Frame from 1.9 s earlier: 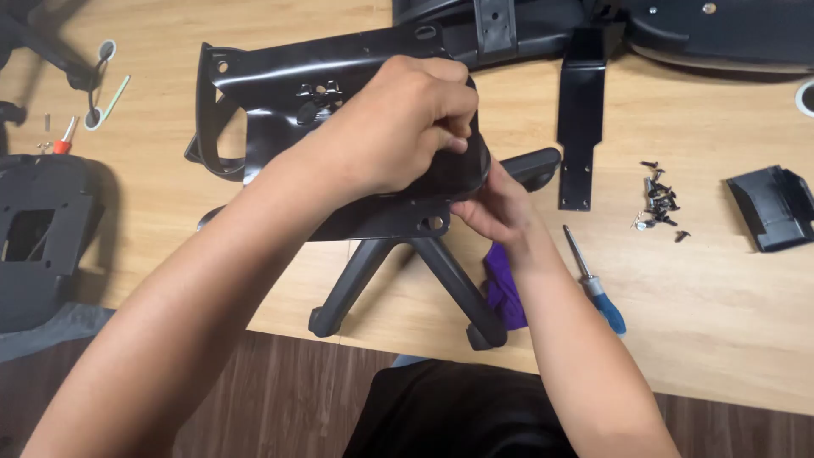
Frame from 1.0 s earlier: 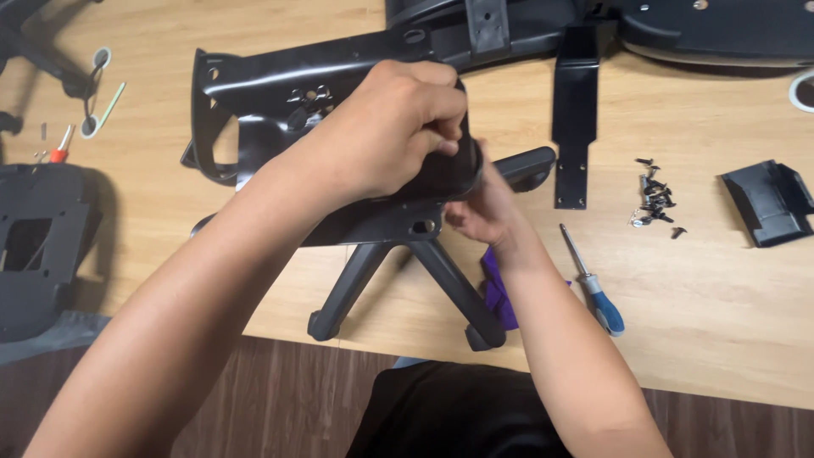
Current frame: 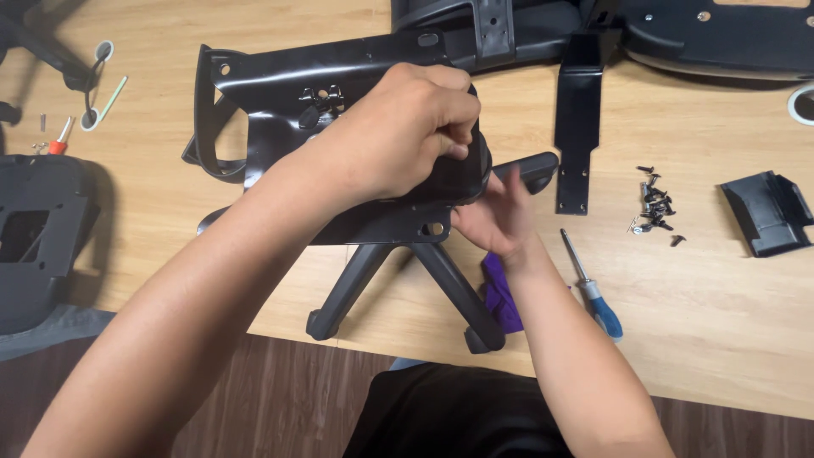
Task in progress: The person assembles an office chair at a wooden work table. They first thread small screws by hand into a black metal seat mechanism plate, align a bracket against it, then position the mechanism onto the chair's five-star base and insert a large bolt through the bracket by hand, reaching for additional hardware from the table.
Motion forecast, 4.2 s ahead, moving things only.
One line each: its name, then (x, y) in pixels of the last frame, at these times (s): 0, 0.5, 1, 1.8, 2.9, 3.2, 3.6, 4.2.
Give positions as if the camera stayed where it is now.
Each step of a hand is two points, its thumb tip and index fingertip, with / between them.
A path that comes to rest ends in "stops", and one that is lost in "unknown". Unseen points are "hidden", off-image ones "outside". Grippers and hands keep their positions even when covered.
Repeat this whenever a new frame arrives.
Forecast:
left hand: (458, 143)/(457, 137) (457, 140)/(456, 133) (450, 144)/(453, 134) (431, 140)/(452, 137) (438, 138)/(453, 133) (440, 137)/(457, 132) (444, 120)/(456, 111) (445, 129)/(455, 121)
right hand: (515, 133)/(442, 142) (485, 160)/(450, 148) (490, 144)/(434, 163) (473, 140)/(421, 157) (499, 163)/(449, 151) (489, 140)/(430, 159) (483, 163)/(447, 176) (510, 148)/(438, 146)

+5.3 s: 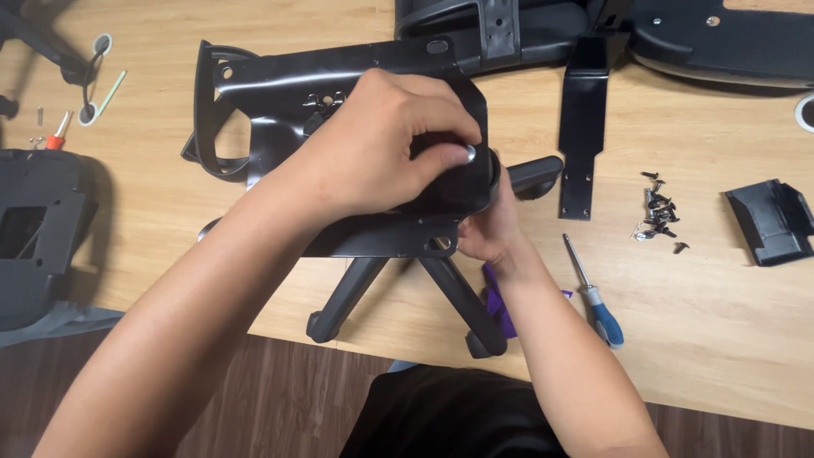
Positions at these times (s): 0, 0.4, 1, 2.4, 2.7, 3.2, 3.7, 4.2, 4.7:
left hand: (461, 155)/(472, 138) (452, 156)/(466, 145) (455, 152)/(467, 149) (455, 148)/(466, 149) (463, 149)/(472, 148) (462, 159)/(467, 153) (456, 156)/(466, 152) (458, 155)/(462, 154) (456, 161)/(460, 157)
right hand: (496, 173)/(450, 193) (481, 153)/(432, 166) (493, 154)/(438, 160) (513, 207)/(465, 145) (509, 159)/(451, 149) (510, 166)/(458, 150) (463, 154)/(457, 173) (427, 189)/(478, 138) (427, 185)/(475, 156)

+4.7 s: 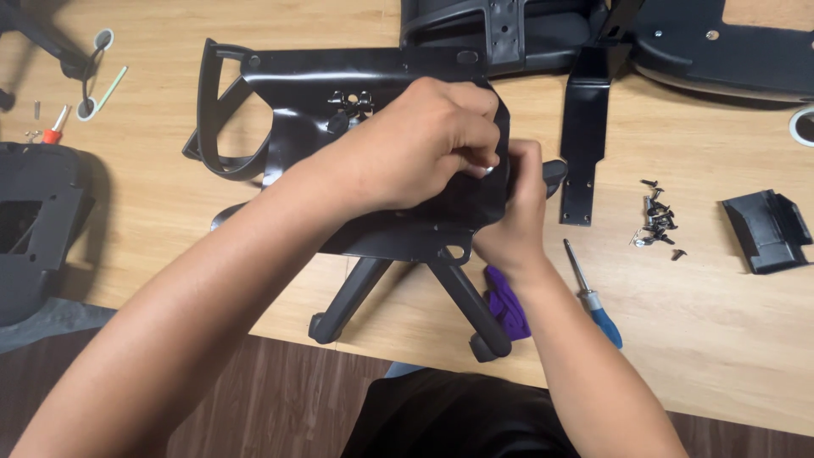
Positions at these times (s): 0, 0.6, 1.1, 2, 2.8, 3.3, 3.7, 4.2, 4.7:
black metal seat mechanism plate: (375, 155) (365, 166) (355, 168) (372, 164) (367, 158) (367, 159) (370, 160) (379, 153) (382, 152)
large silver round-head bolt: (488, 168) (466, 183) stops
left hand: (476, 159)/(481, 156) (429, 305)/(423, 302) (501, 218)/(493, 214) (461, 230)/(465, 234) (467, 244)/(464, 237) (468, 234)/(460, 232) stops
right hand: (441, 183)/(491, 156) (441, 215)/(469, 156) (591, 220)/(595, 200) (575, 219)/(577, 216) (468, 226)/(468, 212) (472, 228)/(470, 213) (471, 221)/(464, 207) (476, 204)/(460, 208) (484, 202)/(467, 201)

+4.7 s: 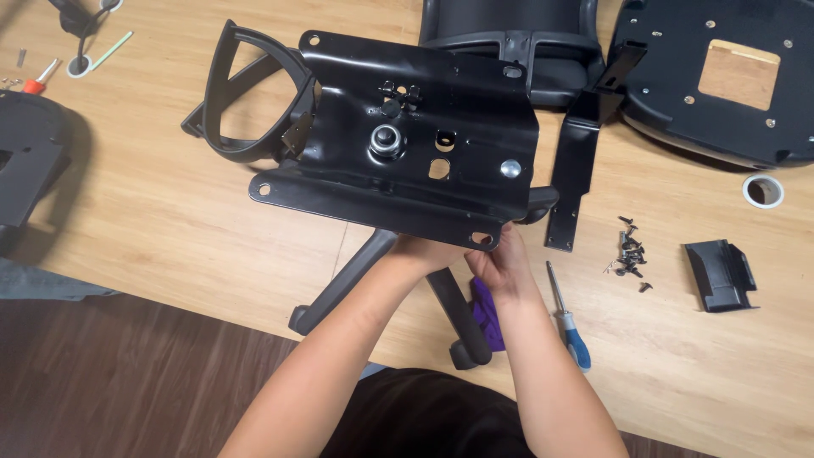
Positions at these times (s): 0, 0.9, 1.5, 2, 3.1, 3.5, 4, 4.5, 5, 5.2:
black metal seat mechanism plate: (411, 142) (406, 147) (396, 152) (383, 158) (387, 156) (393, 155) (405, 140) (421, 139) stops
left hand: (487, 225)/(480, 225) (483, 223)/(479, 223) (496, 225)/(489, 220) (509, 221)/(502, 225) (518, 199)/(501, 202) (509, 201)/(504, 201) (503, 213)/(498, 217) (514, 217)/(507, 212) (538, 211)/(522, 216) (512, 209)/(520, 204)
right hand: (492, 206)/(477, 203) (495, 208)/(492, 224) (495, 198)/(477, 207) (479, 207)/(476, 223) (489, 201)/(482, 178) (483, 205)/(474, 194) (498, 199)/(497, 221) (493, 203)/(470, 199) (495, 203)/(473, 205) (498, 203)/(475, 207)

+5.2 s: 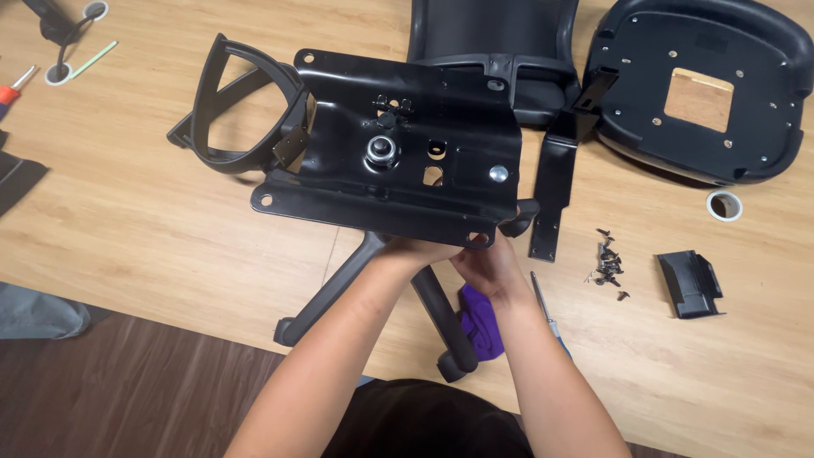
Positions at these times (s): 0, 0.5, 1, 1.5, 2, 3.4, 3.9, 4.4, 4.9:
left hand: (494, 215)/(502, 211) (474, 208)/(470, 202) (473, 216)/(467, 206) (476, 216)/(467, 197) (473, 215)/(472, 209) (500, 213)/(496, 201) (510, 205)/(504, 208) (489, 205)/(490, 200) (508, 199)/(513, 193)
right hand: (480, 211)/(457, 216) (476, 212)/(449, 214) (474, 221)/(466, 228) (484, 211)/(461, 214) (474, 213)/(459, 225) (512, 142)/(490, 142) (506, 132)/(488, 143) (511, 129)/(494, 120) (507, 125)/(491, 116)

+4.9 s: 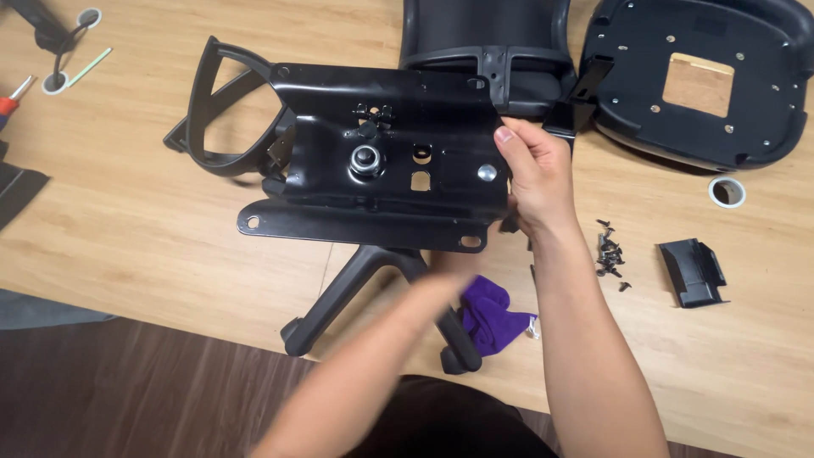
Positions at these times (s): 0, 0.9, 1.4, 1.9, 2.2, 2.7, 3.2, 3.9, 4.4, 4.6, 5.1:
left hand: (505, 207)/(510, 200) (485, 237)/(477, 226) (463, 238)/(464, 232) (470, 226)/(469, 229) (466, 226)/(466, 229) (464, 226)/(465, 232) (474, 228)/(471, 231) (468, 227)/(468, 230) (467, 229)/(470, 228) (468, 223)/(471, 226) (469, 223)/(470, 223)
right hand: (501, 132)/(484, 122) (482, 201)/(465, 209) (468, 224)/(462, 236) (473, 223)/(465, 221) (476, 226)/(467, 222) (477, 227)/(470, 223) (472, 224)/(463, 230) (478, 227)/(467, 222) (473, 223)/(469, 225) (498, 220)/(491, 225) (572, 266)/(587, 268)

